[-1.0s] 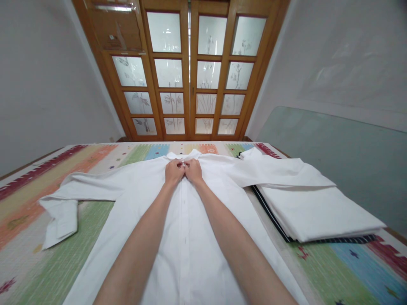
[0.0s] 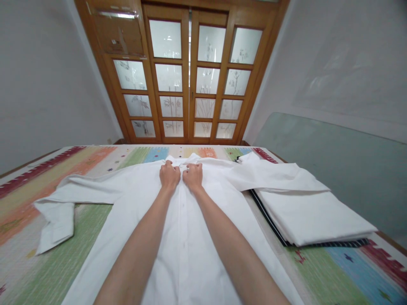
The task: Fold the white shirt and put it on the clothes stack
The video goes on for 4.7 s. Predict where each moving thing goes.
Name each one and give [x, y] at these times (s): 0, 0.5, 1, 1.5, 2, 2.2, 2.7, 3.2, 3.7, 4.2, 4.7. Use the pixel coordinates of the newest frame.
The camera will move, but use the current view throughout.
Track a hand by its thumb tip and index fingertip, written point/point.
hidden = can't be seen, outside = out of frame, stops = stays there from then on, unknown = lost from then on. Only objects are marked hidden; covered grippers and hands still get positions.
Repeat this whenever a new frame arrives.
left hand: [174, 168]/[172, 163] [178, 169]/[177, 161] [181, 171]/[182, 165] [178, 167]/[180, 163] [174, 171]/[179, 165] [174, 172]/[178, 163] [177, 178]/[178, 170] [177, 188]/[179, 182] [177, 189]/[181, 185] [178, 188]/[181, 186] [180, 187]/[182, 187]
right hand: [187, 171]/[187, 168] [190, 169]/[187, 163] [191, 164]/[189, 162] [184, 171]/[181, 166] [184, 172]/[180, 166] [184, 173]/[181, 167] [180, 176]/[182, 169] [188, 184]/[183, 179] [188, 182]/[186, 181] [190, 184]/[184, 185] [184, 185]/[185, 186]

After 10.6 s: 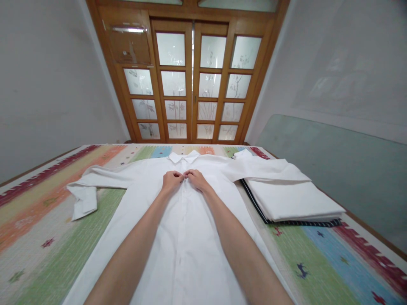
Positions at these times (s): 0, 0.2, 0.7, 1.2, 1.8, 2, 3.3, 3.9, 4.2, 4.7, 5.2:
left hand: [184, 176]/[183, 179] [183, 177]/[182, 180] [183, 177]/[183, 179] [184, 177]/[183, 178] [181, 174]/[182, 176] [181, 175]/[181, 177] [177, 185]/[181, 180] [176, 202]/[183, 193] stops
right hand: [188, 176]/[182, 177] [187, 176]/[182, 177] [188, 176]/[184, 177] [186, 176]/[185, 177] [186, 176]/[185, 178] [186, 176]/[186, 178] [180, 205]/[180, 191] [188, 219]/[179, 210] [185, 185]/[185, 176] [179, 173]/[180, 168] [178, 174]/[182, 167]

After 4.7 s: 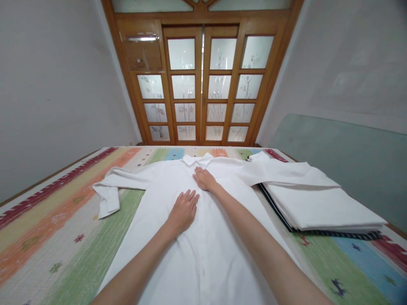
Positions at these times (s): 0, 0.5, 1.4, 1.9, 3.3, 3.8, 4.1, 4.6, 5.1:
left hand: [194, 205]/[201, 197] [194, 204]/[200, 197] [192, 203]/[198, 198] [188, 202]/[198, 198] [199, 198]/[201, 199] [199, 199]/[199, 200] [196, 199]/[199, 200] [200, 198]/[198, 200] [200, 198]/[198, 200]
right hand: [194, 176]/[195, 170] [193, 176]/[196, 169] [196, 204]/[201, 198] [196, 199]/[201, 199] [204, 196]/[201, 199] [205, 196]/[201, 200] [204, 200]/[200, 200] [205, 197]/[200, 200] [205, 194]/[199, 199]

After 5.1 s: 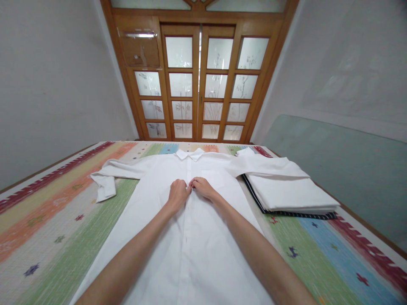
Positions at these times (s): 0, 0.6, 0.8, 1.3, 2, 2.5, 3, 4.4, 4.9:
left hand: [189, 186]/[187, 188] [189, 187]/[187, 189] [189, 187]/[187, 189] [187, 186]/[188, 188] [186, 185]/[188, 188] [185, 185]/[187, 188] [183, 187]/[188, 183] [186, 212]/[188, 203] [187, 215]/[187, 215]
right hand: [193, 184]/[188, 188] [192, 184]/[188, 188] [192, 185]/[189, 189] [190, 189]/[188, 188] [190, 189]/[188, 187] [190, 187]/[189, 188] [190, 187]/[188, 184] [187, 215]/[192, 217] [194, 213]/[193, 212]

